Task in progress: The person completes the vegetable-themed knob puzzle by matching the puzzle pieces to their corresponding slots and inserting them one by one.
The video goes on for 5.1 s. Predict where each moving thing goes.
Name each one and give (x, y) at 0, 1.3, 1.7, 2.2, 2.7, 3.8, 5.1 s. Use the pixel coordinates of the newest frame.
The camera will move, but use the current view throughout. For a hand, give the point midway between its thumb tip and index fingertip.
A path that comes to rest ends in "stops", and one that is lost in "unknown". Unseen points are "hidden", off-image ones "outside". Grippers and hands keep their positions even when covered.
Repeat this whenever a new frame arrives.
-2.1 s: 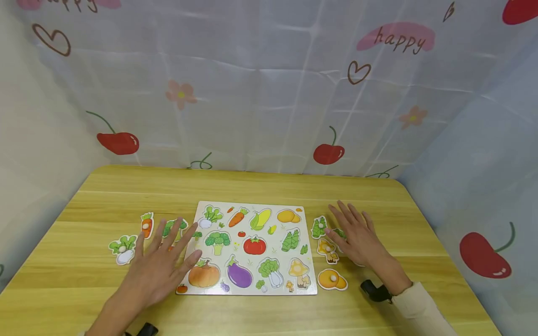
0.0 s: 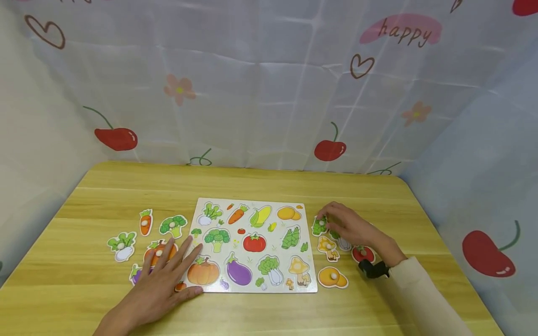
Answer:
green pea pod puzzle piece: (320, 225) (320, 225) (321, 225) (320, 224) (315, 223) (302, 231) (293, 236)
right hand: (324, 223) (322, 225) (323, 225) (322, 224) (317, 223) (305, 232) (296, 238)

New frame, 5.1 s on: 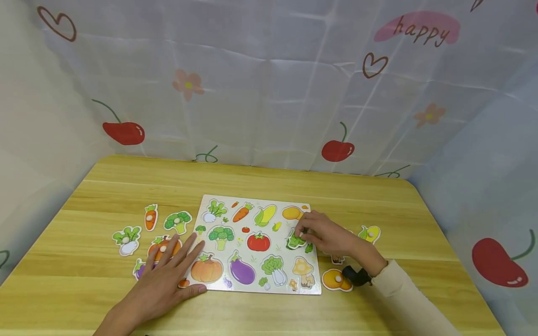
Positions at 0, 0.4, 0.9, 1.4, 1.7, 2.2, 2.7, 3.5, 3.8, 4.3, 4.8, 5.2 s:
mushroom puzzle piece: (336, 257) (336, 257) (336, 257) (336, 257) (336, 257) (336, 257) (336, 257) (336, 257) (336, 257) (336, 257) (332, 247) (332, 247)
right hand: (301, 239) (299, 240) (296, 241) (296, 241) (297, 239) (307, 238) (314, 243) (328, 247) (331, 249) stops

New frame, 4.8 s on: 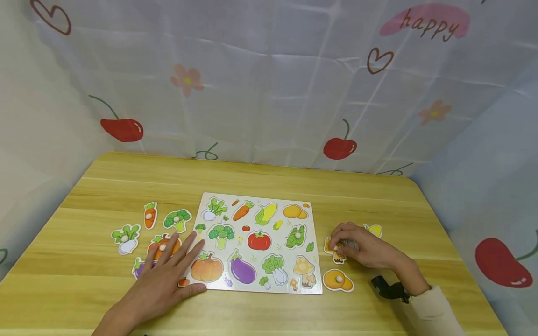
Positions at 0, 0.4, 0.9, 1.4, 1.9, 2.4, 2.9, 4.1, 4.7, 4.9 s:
mushroom puzzle piece: (335, 249) (334, 249) (333, 247) (332, 246) (328, 250) (323, 254) (320, 258) (311, 263) (308, 267) (307, 268)
right hand: (335, 252) (334, 251) (334, 248) (334, 248) (329, 251) (324, 256) (320, 259) (312, 265) (308, 271) (307, 272)

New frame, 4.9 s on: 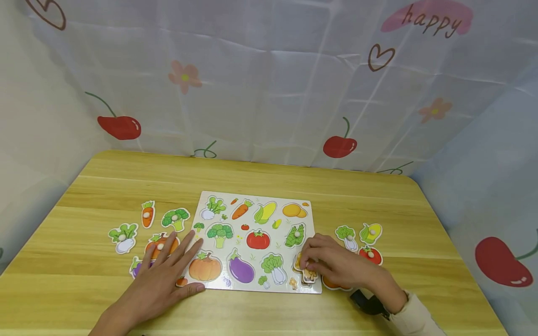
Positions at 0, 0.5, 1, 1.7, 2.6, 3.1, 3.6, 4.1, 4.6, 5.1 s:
right hand: (306, 271) (305, 272) (304, 273) (304, 276) (314, 269) (322, 258) (333, 247) (343, 241) (348, 241) (350, 242)

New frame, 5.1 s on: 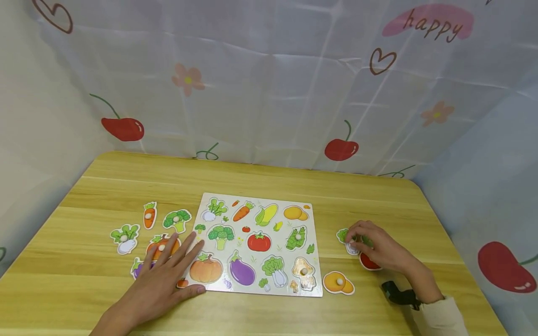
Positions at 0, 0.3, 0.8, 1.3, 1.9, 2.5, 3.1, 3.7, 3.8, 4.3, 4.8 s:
bok choy puzzle piece: (348, 241) (348, 241) (347, 241) (344, 241) (335, 245) (325, 245) (312, 249) (299, 257) (297, 259) (288, 263) (278, 270)
right hand: (352, 245) (352, 245) (352, 245) (349, 246) (339, 251) (328, 250) (317, 254) (303, 264) (300, 265) (292, 270) (281, 275)

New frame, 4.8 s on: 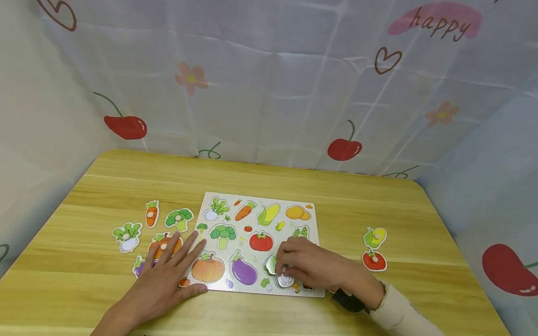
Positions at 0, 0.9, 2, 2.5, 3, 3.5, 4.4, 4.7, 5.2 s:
right hand: (283, 276) (279, 278) (290, 271) (307, 260) (322, 249) (355, 233) (377, 235) (378, 238) (379, 239)

